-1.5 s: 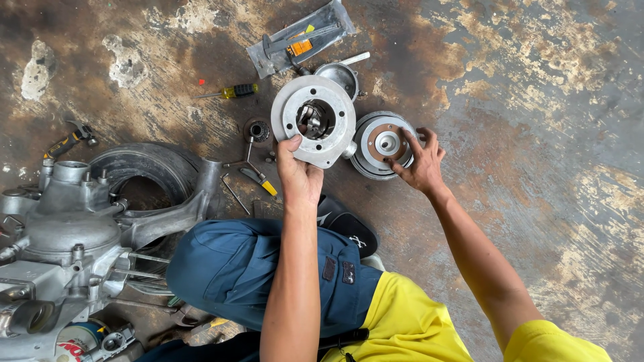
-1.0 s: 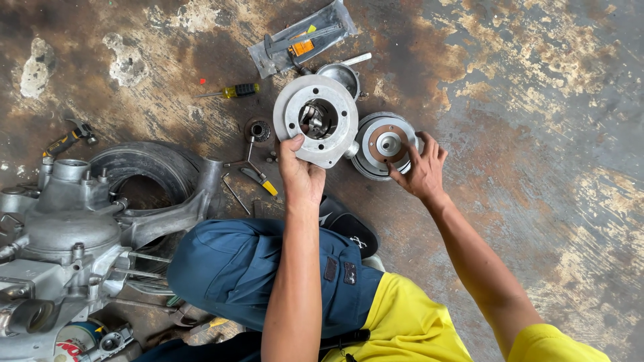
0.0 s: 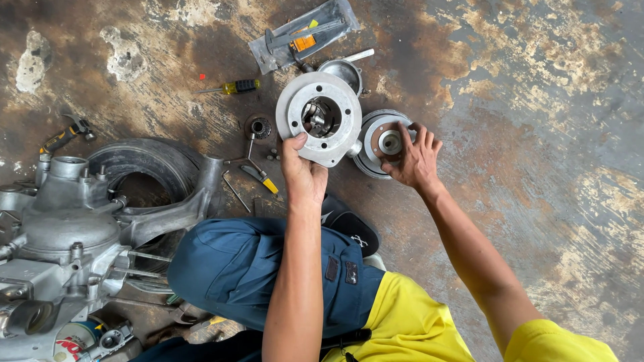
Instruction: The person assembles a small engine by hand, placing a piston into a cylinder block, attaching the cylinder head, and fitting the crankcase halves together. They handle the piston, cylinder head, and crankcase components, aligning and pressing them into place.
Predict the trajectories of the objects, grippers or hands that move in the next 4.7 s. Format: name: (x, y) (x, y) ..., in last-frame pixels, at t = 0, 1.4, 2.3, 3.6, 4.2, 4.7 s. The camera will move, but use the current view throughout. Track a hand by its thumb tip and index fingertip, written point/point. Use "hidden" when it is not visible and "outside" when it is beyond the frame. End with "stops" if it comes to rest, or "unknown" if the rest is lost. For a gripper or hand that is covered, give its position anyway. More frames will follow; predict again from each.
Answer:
finned metal cylinder block: (319, 118) (328, 118) (344, 121) (312, 121) (311, 124) (201, 137)
finned aluminium cylinder head: (388, 142) (391, 144) (391, 144) (389, 145) (393, 140) (343, 149)
left hand: (304, 134)/(295, 128) (313, 134)/(297, 124) (330, 136)/(312, 121) (297, 138)/(289, 131) (296, 139)/(281, 132) (190, 171)/(182, 157)
right hand: (380, 164)/(400, 124) (410, 134)/(429, 119) (415, 132)/(430, 127) (374, 184)/(393, 154) (374, 167)/(403, 123) (385, 178)/(347, 123)

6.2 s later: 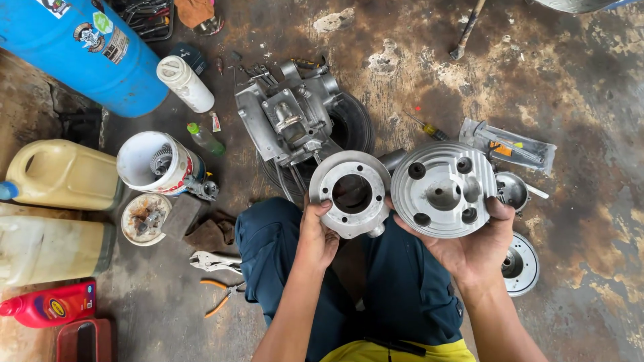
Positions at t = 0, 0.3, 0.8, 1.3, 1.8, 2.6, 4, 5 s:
finned metal cylinder block: (350, 193) (345, 196) (351, 209) (346, 212) (329, 216) (323, 196) stops
finned aluminium cylinder head: (443, 190) (448, 190) (438, 190) (424, 190) (390, 206) (369, 229) (356, 238) (344, 229)
left hand: (324, 208)/(326, 185) (314, 203)/(338, 196) (336, 205)/(320, 191) (326, 211)/(306, 177) (317, 202)/(316, 170) (316, 235)/(331, 204) (311, 248)/(320, 224) (305, 233)/(304, 209)
right hand: (490, 202)/(442, 157) (496, 199)/(448, 156) (496, 202)/(457, 166) (474, 192)/(432, 168) (436, 204)/(398, 194) (401, 250)/(378, 225) (390, 236)/(380, 224) (340, 277)/(380, 192)

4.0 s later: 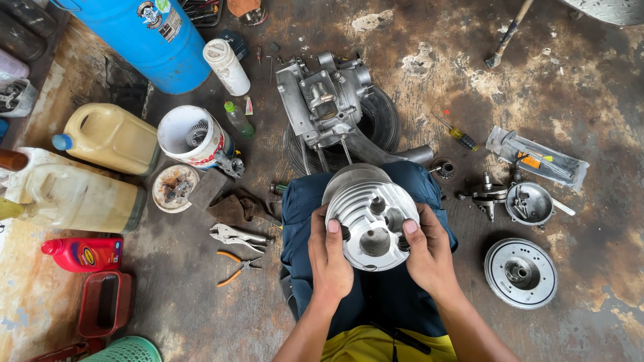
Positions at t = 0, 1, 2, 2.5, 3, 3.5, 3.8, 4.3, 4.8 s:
finned metal cylinder block: (354, 180) (351, 178) (349, 179) (351, 178) (355, 181) (359, 182) (362, 181) (399, 199) (404, 197)
finned aluminium cylinder head: (373, 224) (362, 215) (360, 215) (359, 216) (368, 217) (379, 214) (383, 212) (451, 197) (453, 194)
left hand: (331, 224)/(341, 206) (327, 210)/(327, 190) (325, 209)/(324, 186) (323, 211)/(323, 187) (334, 215)/(325, 185) (367, 279)/(337, 176) (358, 250)/(344, 170) (402, 259)/(404, 161) (423, 245)/(397, 160)
right hand: (408, 224)/(398, 213) (355, 260)/(401, 181) (351, 258)/(401, 186) (353, 260)/(401, 187) (363, 262)/(388, 192) (367, 257)/(402, 199) (379, 255)/(401, 192) (442, 262)/(466, 193) (454, 223)/(464, 176)

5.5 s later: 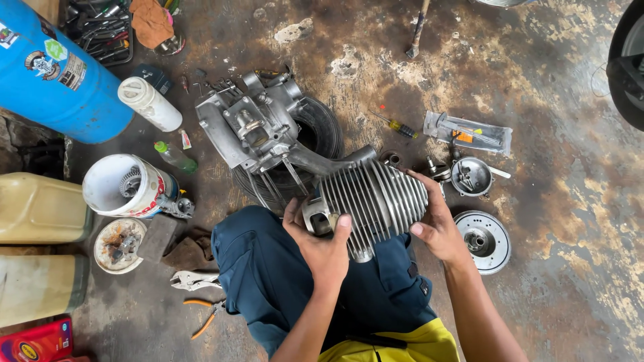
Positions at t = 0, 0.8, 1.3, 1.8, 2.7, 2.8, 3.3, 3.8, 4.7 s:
finned metal cylinder block: (348, 209) (371, 185) (431, 186) (437, 193) (594, 242) (596, 248) (583, 227) (557, 228) (564, 225)
finned aluminium cylinder head: (401, 197) (441, 181) (495, 180) (482, 219) outside outside (614, 241) (586, 223) (590, 218)
left hand: (351, 217)/(296, 203) (333, 183)/(349, 163) (422, 164)/(422, 163) (445, 161)/(445, 162) (619, 192)/(591, 209) (635, 204)/(607, 214) outside/(605, 196) (639, 200)/(593, 194) (639, 215)/(607, 185)
right hand: (413, 229)/(413, 175) (448, 254)/(494, 149) (572, 193)/(531, 164) (531, 246)/(506, 210) outside outside/(643, 265) outside/(631, 229) (632, 211)/(635, 228) outside

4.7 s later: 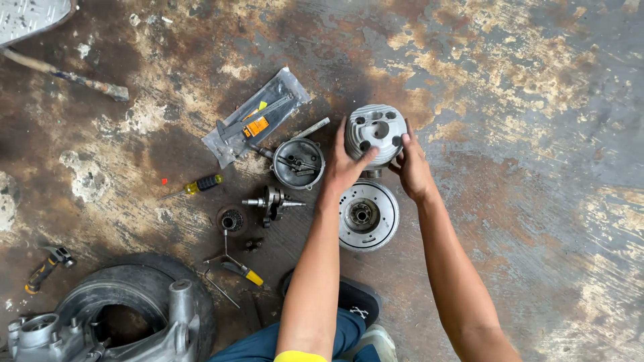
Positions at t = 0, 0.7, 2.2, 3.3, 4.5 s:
finned metal cylinder block: (368, 158) (348, 153) stops
finned aluminium cylinder head: (377, 134) (358, 131) stops
grey metal engine crankcase: (60, 344) (60, 344) (60, 344) (114, 292) (110, 311)
left hand: (382, 146)/(348, 120) (327, 115)/(297, 102) outside outside outside
right hand: (408, 133)/(409, 121) (434, 128)/(434, 119) outside outside outside/(29, 355)

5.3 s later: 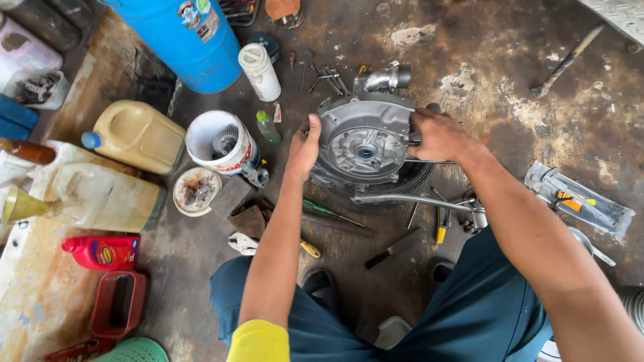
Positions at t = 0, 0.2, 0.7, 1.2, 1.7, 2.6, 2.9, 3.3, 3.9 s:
grey metal engine crankcase: (364, 143) (371, 150) (372, 168) (370, 171) (359, 178) (369, 164) stops
left hand: (315, 113)/(316, 124) (311, 127)/(315, 137) (320, 172)/(331, 165) (317, 180)/(324, 167) (301, 177)/(299, 180) (358, 160)/(312, 133) (387, 177)/(351, 139) (381, 162)/(353, 140) (373, 153)/(347, 129)
right hand: (406, 151)/(413, 123) (419, 165)/(421, 135) (427, 203)/(428, 174) (394, 170)/(388, 144) (396, 174)/(397, 150) (372, 129)/(380, 112) (370, 128)/(382, 117) (370, 127)/(382, 117) (377, 109)/(384, 91)

